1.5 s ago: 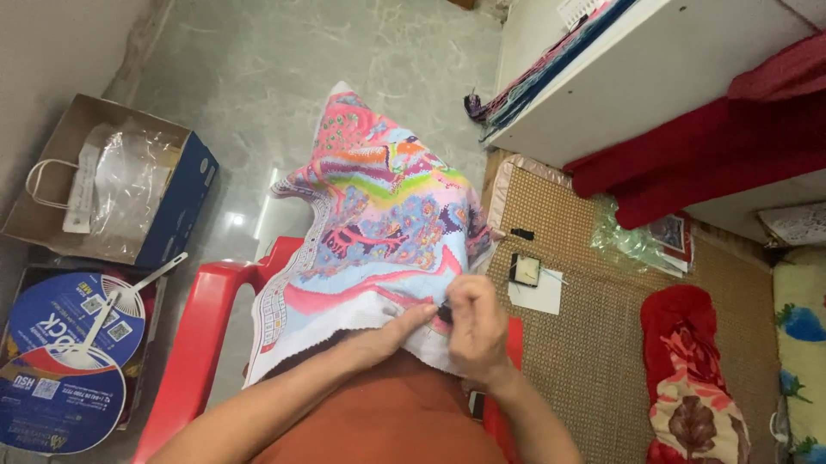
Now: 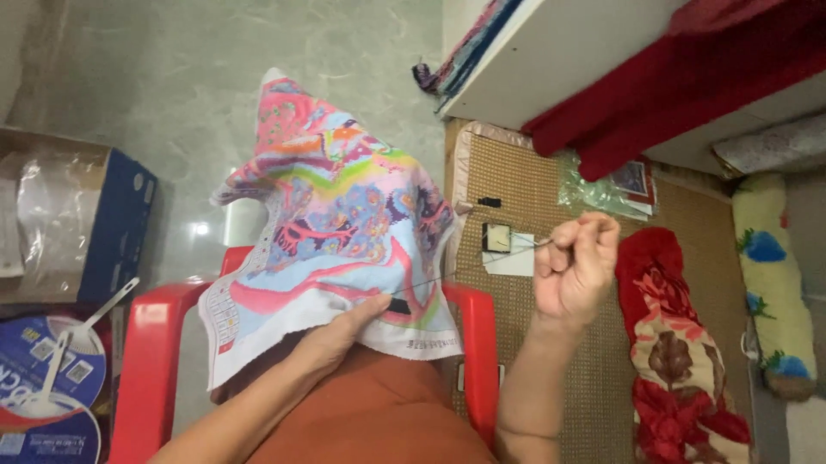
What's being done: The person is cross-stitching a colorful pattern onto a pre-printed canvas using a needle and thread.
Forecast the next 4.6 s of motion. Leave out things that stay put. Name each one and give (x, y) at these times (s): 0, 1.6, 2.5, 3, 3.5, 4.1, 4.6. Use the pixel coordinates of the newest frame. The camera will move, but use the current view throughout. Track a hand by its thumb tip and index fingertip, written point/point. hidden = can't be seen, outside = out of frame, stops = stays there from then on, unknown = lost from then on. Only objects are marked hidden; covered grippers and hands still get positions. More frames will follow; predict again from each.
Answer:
needle with black thread: (523, 250) (401, 299) (403, 298) (400, 299) (403, 301) (409, 305) (415, 310)
left hand: (388, 296)/(384, 299) (372, 318)/(402, 307) (386, 294)/(402, 295) (391, 299)/(402, 301) (395, 301)/(412, 304) (382, 309)/(413, 301) (395, 302)/(420, 307)
right hand: (587, 226)/(585, 224) (413, 302)/(403, 301) (411, 302)/(404, 301) (407, 304)/(401, 301) (412, 305)/(406, 302) (408, 309)/(408, 297) (442, 312)/(445, 309)

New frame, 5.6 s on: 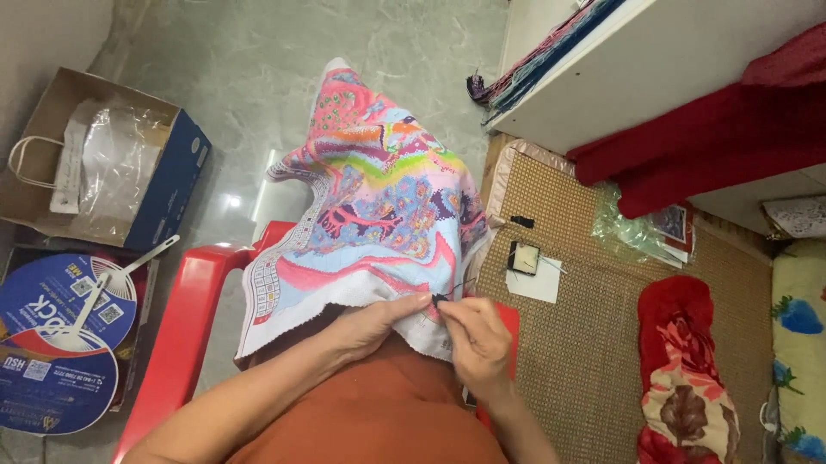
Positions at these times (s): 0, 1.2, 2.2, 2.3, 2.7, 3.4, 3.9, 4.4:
left hand: (429, 295)/(438, 309) (397, 305)/(425, 304) (424, 297)/(437, 305) (424, 298)/(438, 306) (424, 299)/(438, 305) (432, 299)/(439, 318) (435, 312)/(444, 324) (436, 316)/(448, 323)

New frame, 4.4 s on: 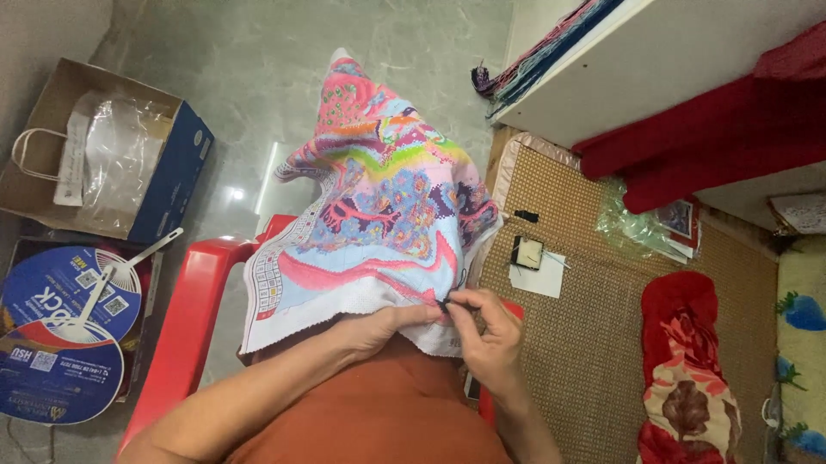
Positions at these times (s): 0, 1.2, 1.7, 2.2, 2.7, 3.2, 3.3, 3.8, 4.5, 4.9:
needle with black thread: (447, 299) (448, 293) (446, 289) (447, 288) (441, 288) (439, 286) (440, 286) (437, 286) (443, 285) (471, 281)
left hand: (438, 310)/(450, 318) (435, 303)/(449, 313) (435, 300)/(453, 310) (433, 298)/(452, 308) (432, 296)/(446, 305) (430, 297)/(439, 302) (431, 297)/(440, 301) (430, 296)/(439, 300) (425, 287)/(438, 297) (426, 285)/(440, 301)
right hand: (452, 307)/(450, 297) (455, 305)/(448, 299) (454, 295)/(446, 297) (455, 300)/(446, 294) (450, 296)/(442, 290) (446, 296)/(440, 292) (446, 296)/(440, 292) (444, 295)/(438, 292) (451, 292)/(445, 290) (481, 293)/(473, 289)

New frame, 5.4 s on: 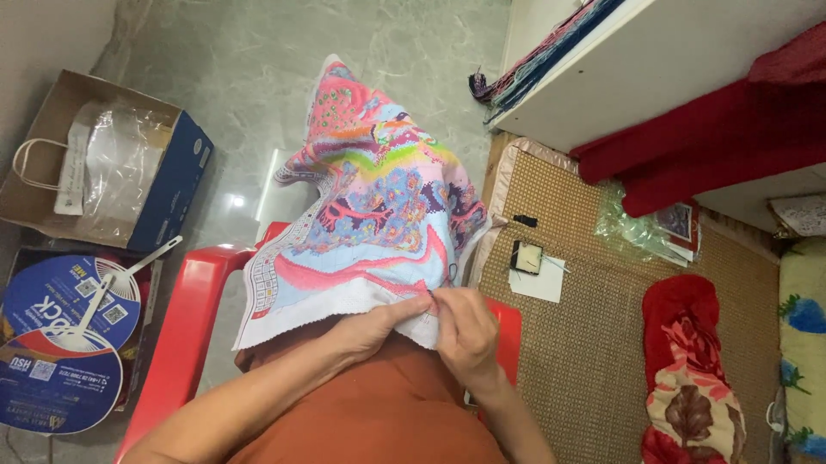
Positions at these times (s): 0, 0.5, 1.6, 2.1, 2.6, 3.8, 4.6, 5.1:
needle with black thread: (432, 291) (437, 290) (495, 283) (440, 289) stops
right hand: (444, 298)/(438, 292) (447, 295)/(440, 291) (524, 292)/(525, 287) (444, 299)/(440, 288) (448, 298)/(441, 289) stops

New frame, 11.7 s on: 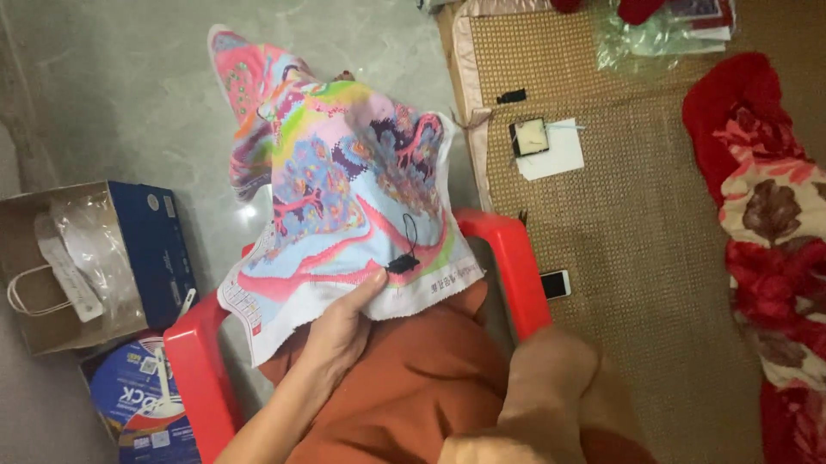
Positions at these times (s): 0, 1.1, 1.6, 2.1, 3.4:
colorful printed cross-stitch canvas: (346, 193) (347, 205) (331, 196) (330, 208) (316, 209)
needle with black thread: (410, 236) (405, 241) (408, 236) (408, 236) (396, 246)
left hand: (399, 273)/(391, 252) (388, 272)/(391, 258) (385, 272)/(396, 266) (385, 270)/(396, 263) (402, 288)/(396, 273)

